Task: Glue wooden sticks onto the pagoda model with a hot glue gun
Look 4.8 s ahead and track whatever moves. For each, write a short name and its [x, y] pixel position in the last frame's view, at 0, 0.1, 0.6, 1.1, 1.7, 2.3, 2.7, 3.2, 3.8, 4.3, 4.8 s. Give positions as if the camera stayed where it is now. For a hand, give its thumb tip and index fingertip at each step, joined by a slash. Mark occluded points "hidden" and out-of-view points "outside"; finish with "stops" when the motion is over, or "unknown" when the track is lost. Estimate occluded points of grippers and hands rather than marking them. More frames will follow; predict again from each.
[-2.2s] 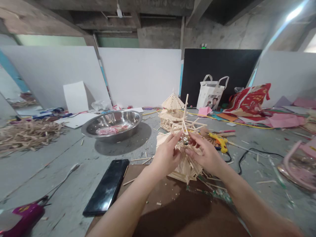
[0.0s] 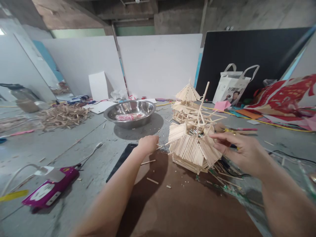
short wooden stick: hidden hidden hidden hidden [199, 148] [198, 142] [191, 161] [184, 182] [175, 187] stops
long wooden stick: [148, 162] [148, 162] [148, 162] [148, 162] [148, 162] [148, 162] [148, 162] [146, 157] [145, 152] [193, 149] [203, 137]
left hand: [157, 146]/[157, 145] [157, 148]/[157, 147] [156, 145]/[157, 146] [176, 150]/[179, 149] [194, 145]/[199, 150] [195, 142]/[196, 152] [167, 141]/[165, 145] [153, 161]/[156, 158] [150, 142]/[156, 144] [182, 140]/[186, 140] [184, 139]/[186, 140]
right hand: [215, 145]/[208, 138] [214, 146]/[208, 138] [211, 146]/[205, 140] [205, 154]/[198, 143] [201, 162]/[201, 167] [202, 144]/[199, 142] [194, 157]/[193, 162] [189, 179]/[186, 182] [192, 174]/[185, 171] [194, 163]/[189, 163] [208, 143]/[201, 138]

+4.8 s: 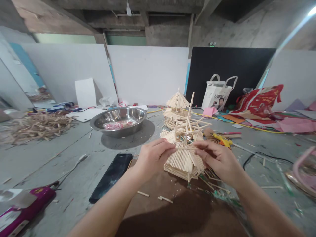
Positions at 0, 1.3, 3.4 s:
long wooden stick: [186, 149] hidden [187, 177]
left hand: [173, 148]/[175, 149] [167, 120]/[165, 128] [180, 175]/[180, 188]
right hand: [196, 151]/[190, 146] [233, 129]/[229, 130] unknown

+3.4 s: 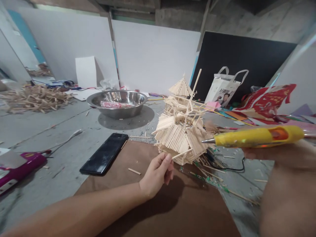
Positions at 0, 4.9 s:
left hand: [173, 156]/[171, 168] [171, 152]/[169, 159]

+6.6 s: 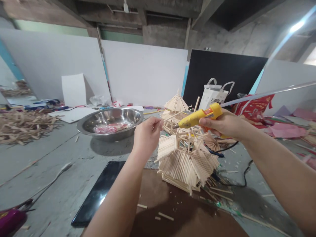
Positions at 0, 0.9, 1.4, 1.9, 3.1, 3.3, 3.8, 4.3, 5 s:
yellow hot glue gun: [201, 117] [200, 116] [200, 116] [199, 116] hidden hidden [225, 143] [231, 155] [231, 155]
long wooden stick: [172, 117] [171, 119] [171, 119] [171, 120] [174, 121] [174, 122] [176, 123] [179, 124] [186, 130]
left hand: [161, 123]/[162, 128] [161, 123]/[160, 127] [161, 123]/[160, 127] [161, 124]/[161, 127] [162, 125]/[162, 128] [163, 125]/[163, 129] [165, 125]/[163, 131] [169, 127]/[167, 133] [173, 130]/[171, 135]

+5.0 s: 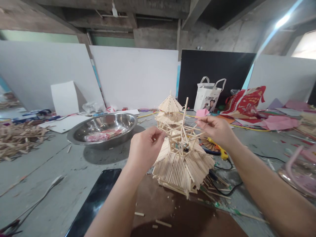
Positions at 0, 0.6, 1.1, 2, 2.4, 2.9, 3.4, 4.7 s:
right hand: [197, 123]/[195, 124] [191, 124]/[188, 125] [188, 125]/[185, 126] [187, 126]/[183, 128] stops

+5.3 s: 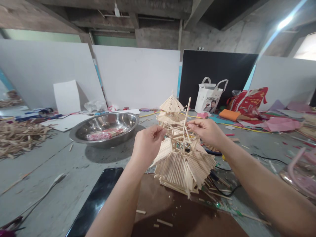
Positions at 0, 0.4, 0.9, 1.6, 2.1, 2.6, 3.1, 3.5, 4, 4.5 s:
left hand: [165, 132]/[164, 138] [164, 132]/[165, 137] [164, 132]/[164, 138] [165, 131]/[164, 136] [164, 132]/[164, 136] [165, 132]/[164, 136] [165, 132]/[164, 135] [162, 129]/[161, 131] [163, 130]/[162, 138] [163, 131]/[162, 135]

